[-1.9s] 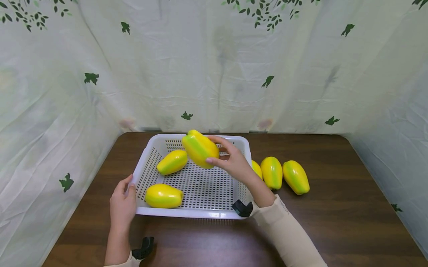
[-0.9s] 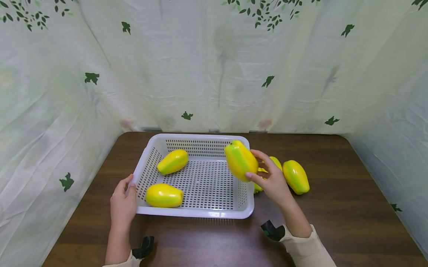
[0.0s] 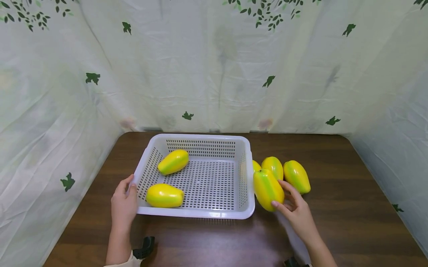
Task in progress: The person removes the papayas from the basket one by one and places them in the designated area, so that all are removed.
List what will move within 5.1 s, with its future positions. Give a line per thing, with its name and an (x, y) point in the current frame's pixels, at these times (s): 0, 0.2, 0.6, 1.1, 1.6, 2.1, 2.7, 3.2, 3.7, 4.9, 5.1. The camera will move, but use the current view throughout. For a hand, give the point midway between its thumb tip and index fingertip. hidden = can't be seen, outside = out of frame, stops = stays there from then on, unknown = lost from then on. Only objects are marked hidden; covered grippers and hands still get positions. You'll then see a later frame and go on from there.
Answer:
yellow-green papaya: (268, 190) (271, 199) (267, 208) (263, 212) stops
right hand: (269, 191) (269, 198) (264, 206) (261, 206) (265, 201) (262, 191) (241, 170) (205, 151) (175, 158) (156, 188) (157, 189)

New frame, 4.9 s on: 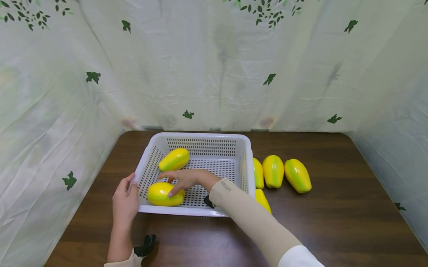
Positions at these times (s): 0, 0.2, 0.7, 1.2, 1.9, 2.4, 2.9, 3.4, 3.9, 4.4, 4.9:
yellow-green papaya: (166, 194) (166, 194) (166, 193) (163, 185) (162, 174) (168, 156) (184, 145) (211, 148) (236, 157) (251, 169) (268, 179)
right hand: (157, 187) (158, 188) (159, 188) (158, 180) (161, 169) (170, 153) (187, 144) (214, 148) (239, 158) (254, 171) (271, 182)

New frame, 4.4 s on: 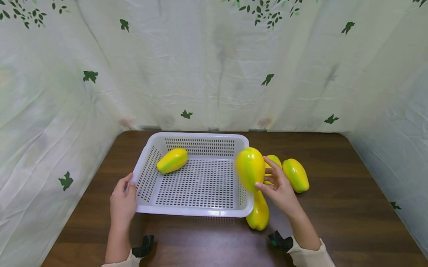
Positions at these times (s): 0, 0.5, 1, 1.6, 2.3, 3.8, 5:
yellow-green papaya: (250, 169) (267, 179) (276, 194) (276, 206) (276, 205) (287, 205) (287, 205)
right hand: (253, 170) (269, 181) (278, 194) (276, 202) (280, 197) (240, 150) (171, 152)

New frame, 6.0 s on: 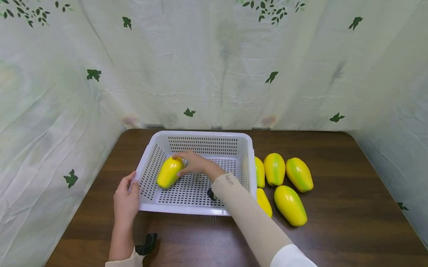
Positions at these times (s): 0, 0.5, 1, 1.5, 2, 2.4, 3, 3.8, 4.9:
yellow-green papaya: (170, 172) (167, 182) (171, 181) (172, 171) (178, 159) (180, 151) (202, 141) (255, 145) (309, 188)
right hand: (169, 167) (165, 175) (166, 176) (169, 168) (176, 156) (179, 149) (203, 140) (257, 148) (310, 192)

